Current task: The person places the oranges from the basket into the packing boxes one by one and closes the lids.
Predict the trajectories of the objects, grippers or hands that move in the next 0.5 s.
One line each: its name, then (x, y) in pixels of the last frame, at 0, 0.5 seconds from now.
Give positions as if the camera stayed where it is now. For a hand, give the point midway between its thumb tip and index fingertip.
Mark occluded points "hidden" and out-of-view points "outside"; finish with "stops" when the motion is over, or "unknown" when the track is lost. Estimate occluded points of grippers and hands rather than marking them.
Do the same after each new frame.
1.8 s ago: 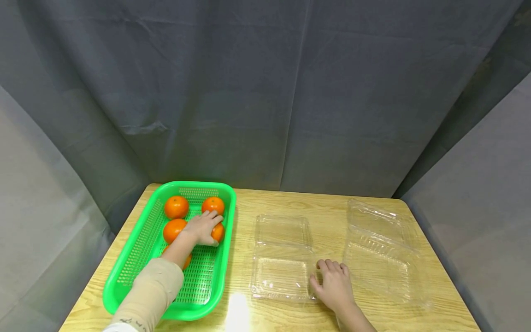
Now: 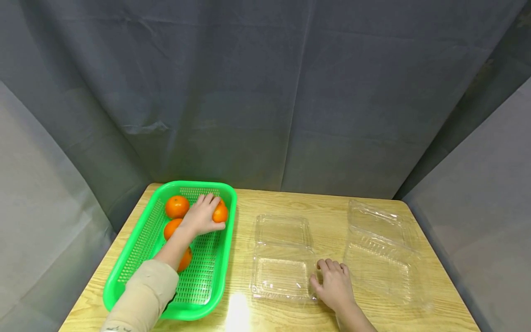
orange: (218, 213) (231, 208)
left hand: (231, 210) (242, 206)

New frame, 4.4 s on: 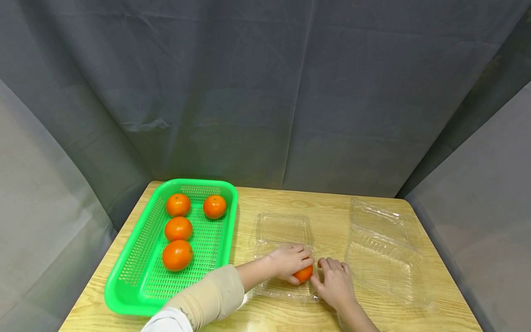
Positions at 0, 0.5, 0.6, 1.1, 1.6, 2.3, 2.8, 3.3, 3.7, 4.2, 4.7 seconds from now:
left hand: (312, 269) (312, 270) (312, 270) (312, 270) (312, 263) (294, 236) (268, 225) (244, 222) (226, 229) (209, 238) (202, 245)

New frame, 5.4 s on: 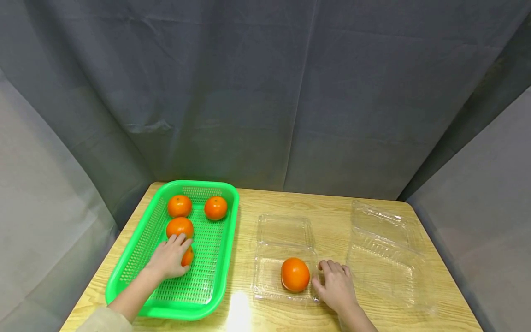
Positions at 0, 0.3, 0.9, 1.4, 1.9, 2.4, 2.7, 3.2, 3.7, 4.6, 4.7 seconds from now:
orange: (184, 256) (184, 256) (191, 253) (199, 242) (214, 236) (236, 239) (248, 246) (264, 256) (274, 269) (276, 277) (276, 278)
left hand: (201, 250) (201, 251) (207, 249) (214, 238) (230, 233) (250, 237) (262, 244) (279, 255) (287, 268) (289, 275) (289, 275)

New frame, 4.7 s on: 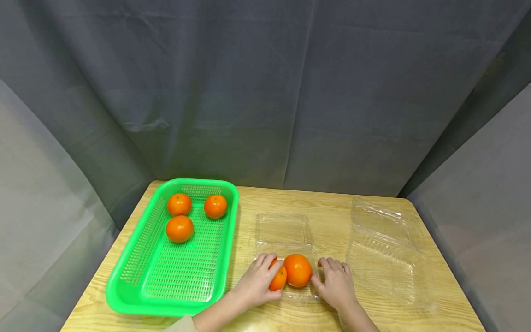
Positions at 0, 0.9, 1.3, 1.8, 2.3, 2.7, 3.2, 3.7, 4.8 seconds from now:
left hand: (289, 273) (289, 271) (290, 271) (290, 270) (291, 260) (290, 241) (290, 225) (285, 218) (271, 217)

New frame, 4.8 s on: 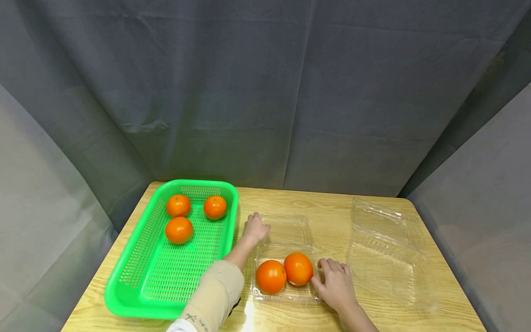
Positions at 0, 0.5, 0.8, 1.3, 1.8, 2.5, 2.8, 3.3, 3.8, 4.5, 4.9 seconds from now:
left hand: (270, 217) (265, 222) (266, 224) (263, 224) (265, 222) (272, 212) (273, 206) (274, 200) (273, 199) (274, 201) (274, 204)

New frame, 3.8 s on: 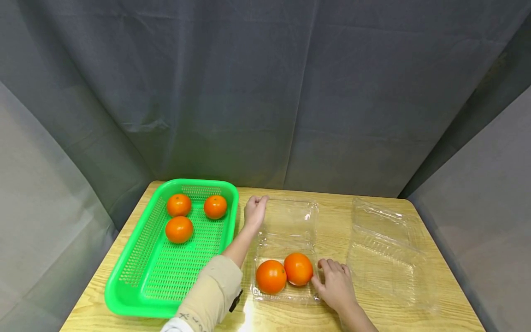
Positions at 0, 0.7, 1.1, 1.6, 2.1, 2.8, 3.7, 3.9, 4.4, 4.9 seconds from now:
clear plastic clamshell box: (285, 254) (285, 254) (286, 255) (285, 257) (286, 259) (286, 263) (286, 268) stops
left hand: (274, 199) (274, 201) (274, 203) (273, 208) (273, 215) (274, 220) (274, 236) (274, 240) (274, 256) (274, 273)

